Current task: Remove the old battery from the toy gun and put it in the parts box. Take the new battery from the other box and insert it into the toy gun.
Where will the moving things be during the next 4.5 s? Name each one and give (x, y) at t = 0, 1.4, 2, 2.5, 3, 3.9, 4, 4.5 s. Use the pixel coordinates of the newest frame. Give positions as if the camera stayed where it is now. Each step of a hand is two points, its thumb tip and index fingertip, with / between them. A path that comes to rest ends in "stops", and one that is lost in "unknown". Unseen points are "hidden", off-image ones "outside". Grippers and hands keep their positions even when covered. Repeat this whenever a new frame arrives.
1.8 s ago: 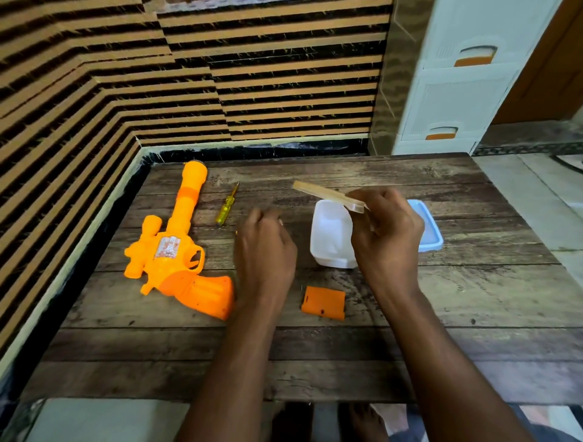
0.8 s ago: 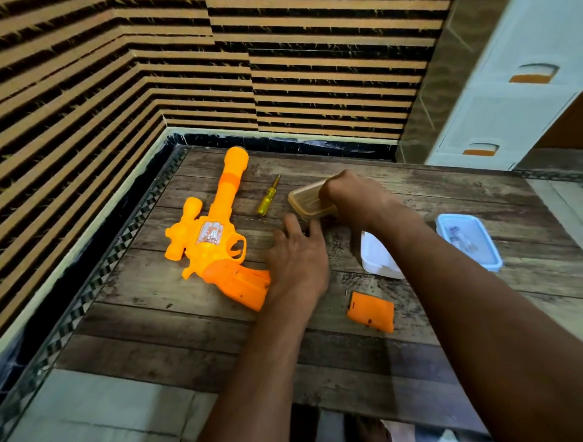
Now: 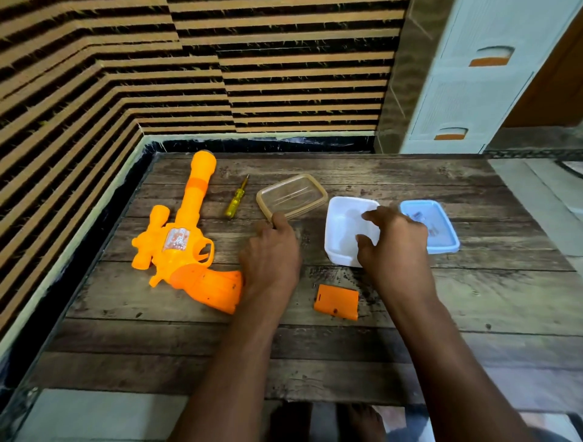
translucent beige lid: (291, 197) (294, 191) (301, 210) (293, 191) (350, 225) (369, 224) (374, 223) (343, 205)
larger white plastic box: (350, 231) (345, 230) (346, 231) (347, 229) (351, 234) (365, 232) (370, 231) (340, 212)
bunch of three AA batteries: hidden (342, 238) (342, 238) (342, 238) (342, 238) (352, 250) (359, 258) (331, 232)
left hand: (284, 235)/(273, 215) (303, 220)/(305, 197) (308, 237)/(283, 209) (306, 208)/(270, 202) (352, 229)/(317, 214) (327, 192)/(339, 213) (334, 189)/(346, 219) (303, 195)/(281, 184)
right hand: (368, 235)/(368, 208) (375, 231)/(372, 213) (373, 230)/(373, 213) (379, 228)/(373, 214) (366, 220)/(368, 218) (394, 177)/(384, 229) (398, 172)/(388, 225) (352, 228)/(355, 216)

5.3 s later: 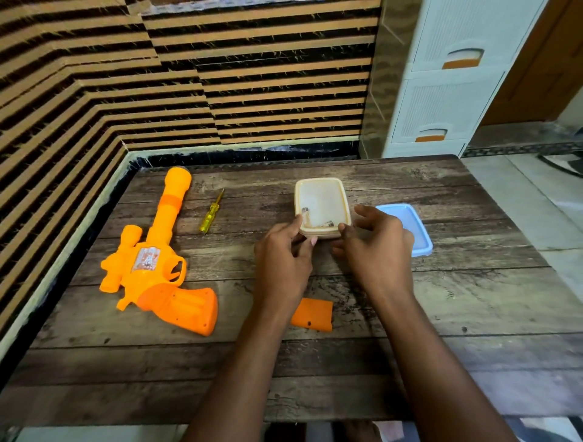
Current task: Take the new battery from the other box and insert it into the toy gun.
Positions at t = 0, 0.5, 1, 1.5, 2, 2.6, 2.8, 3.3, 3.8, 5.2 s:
blue plastic lid: (408, 227) (393, 219) (338, 211) (273, 224) (279, 214) (265, 209) (262, 215) (272, 211) (380, 184) (367, 212)
smaller white plastic box: (418, 239) (385, 230) (317, 214) (256, 241) (275, 237) (259, 232) (255, 234) (264, 238) (281, 236) (372, 257)
AA battery: hidden hidden hidden hidden hidden hidden hidden hidden (277, 232) (421, 245)
AA battery: hidden hidden hidden hidden hidden hidden hidden hidden (291, 244) (418, 256)
AA battery: hidden hidden hidden hidden hidden hidden hidden hidden (280, 245) (424, 268)
left hand: (312, 236)/(297, 208) (307, 230)/(296, 212) (304, 219)/(305, 205) (255, 222)/(272, 215) (259, 208)/(273, 207) (243, 203)/(261, 203) (233, 206)/(259, 214) (241, 208)/(266, 217) (267, 225)/(300, 231) (361, 225)/(370, 238)
right hand: (344, 225)/(347, 208) (373, 234)/(384, 229) (326, 220)/(342, 204) (278, 249)/(280, 224) (305, 231)/(294, 219) (286, 228)/(281, 210) (299, 244)/(278, 219) (323, 235)/(295, 208) (408, 205)/(403, 190) (414, 233)/(415, 219)

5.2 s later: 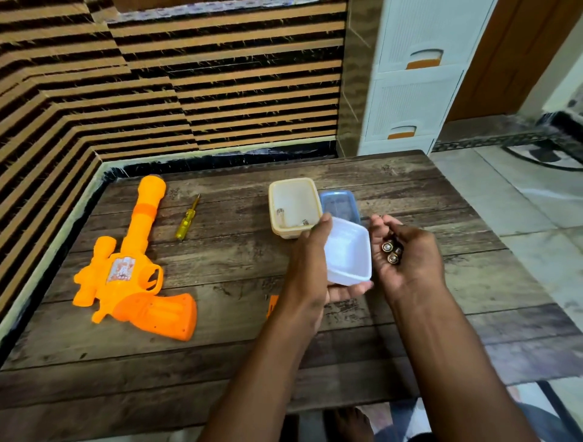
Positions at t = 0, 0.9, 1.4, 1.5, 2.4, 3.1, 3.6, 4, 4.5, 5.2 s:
orange toy gun: (127, 271) (127, 271) (127, 271) (127, 271) (120, 270) (129, 261) (133, 263) (136, 262) (133, 262) (131, 263)
smaller white plastic box: (345, 252) (367, 254) (380, 254) stops
AA battery: (390, 237) (409, 218) (337, 220) (305, 226) (183, 264) (195, 289) (189, 290) (179, 278) (183, 282) (182, 282)
AA battery: (387, 247) (414, 234) hidden hidden hidden hidden hidden hidden hidden (257, 270)
AA battery: (394, 258) hidden hidden hidden hidden hidden hidden hidden hidden (261, 283)
left hand: (330, 221)/(342, 233) (354, 243)/(343, 252) (251, 241)/(256, 245) (212, 250)/(209, 247) (143, 271)/(123, 291) (160, 257)/(145, 277) (164, 261)/(150, 276) (163, 257)/(158, 266) (162, 258)/(151, 269) (161, 257)/(149, 271)
right hand: (383, 225)/(382, 213) (405, 212)/(411, 220) (310, 213)/(317, 217) (282, 219)/(287, 231) (175, 269)/(185, 286) (185, 293)/(192, 296) (184, 277)/(192, 273) (187, 278)/(201, 275) (177, 279)/(196, 270) (236, 250)/(219, 251)

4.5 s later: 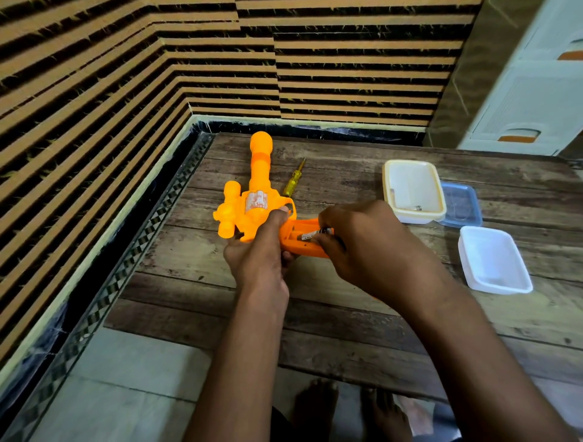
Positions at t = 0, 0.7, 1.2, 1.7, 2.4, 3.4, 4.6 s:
AA battery: (313, 235) (299, 235) (289, 235) (289, 234) (290, 234) hidden hidden
AA battery: hidden (383, 242) (376, 247) (370, 236) (372, 229) (312, 231) (314, 228)
right hand: (314, 231)/(322, 228) (362, 217)/(348, 214) (360, 226)/(356, 218) (362, 230)/(349, 214) (380, 212)/(371, 202) (324, 212)/(322, 218) (330, 203)/(331, 224)

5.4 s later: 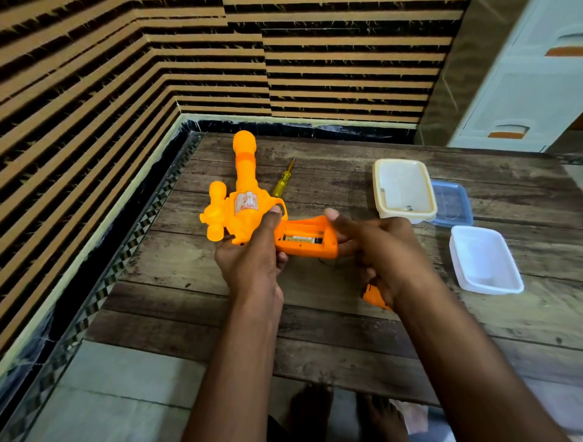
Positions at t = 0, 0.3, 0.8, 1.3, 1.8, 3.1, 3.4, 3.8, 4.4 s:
AA battery: (302, 240) (299, 240) (302, 241) (303, 242) (300, 247) (298, 252) (299, 253) stops
AA battery: hidden (365, 247) (350, 202) (320, 213) (339, 195) (296, 239) (298, 240) (300, 241) (304, 243)
left hand: (280, 207)/(263, 213) (277, 208)/(263, 217) (280, 208)/(265, 216) (281, 208)/(267, 218) (279, 209)/(264, 221) (265, 212)/(252, 218) (265, 212)/(258, 217) (265, 212)/(255, 223) (265, 214)/(259, 225)
right hand: (329, 215)/(338, 238) (352, 238)/(337, 207) (341, 211)/(343, 195) (314, 217)/(332, 216) (339, 206)/(342, 172) (310, 238)/(291, 229) (287, 233)/(292, 237) (297, 241)/(293, 237) (378, 252)/(357, 251)

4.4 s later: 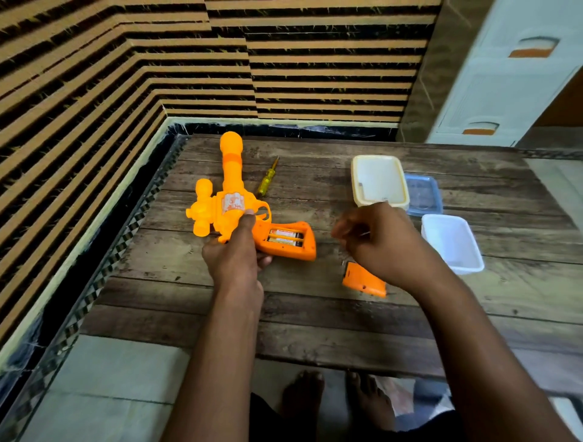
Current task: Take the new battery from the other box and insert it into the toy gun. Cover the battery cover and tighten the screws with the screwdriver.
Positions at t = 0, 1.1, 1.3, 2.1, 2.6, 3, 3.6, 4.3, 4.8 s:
orange battery cover: (364, 281) (339, 246) (337, 228) (286, 240) (278, 243) (284, 246) (284, 234) (291, 236) (300, 238)
left hand: (249, 208)/(244, 218) (251, 209)/(241, 219) (251, 208)/(242, 218) (254, 208)/(243, 217) (255, 210)/(247, 216) (256, 209)/(244, 215) (256, 210)/(244, 218) (273, 222)/(245, 215) (280, 222)/(258, 222)
right hand: (354, 238)/(335, 238) (326, 253)/(327, 231) (324, 228)/(328, 214) (271, 260)/(277, 224) (264, 259)/(281, 237) (279, 263)/(286, 241) (285, 253)/(290, 236) (308, 229)/(300, 217) (359, 266)/(344, 261)

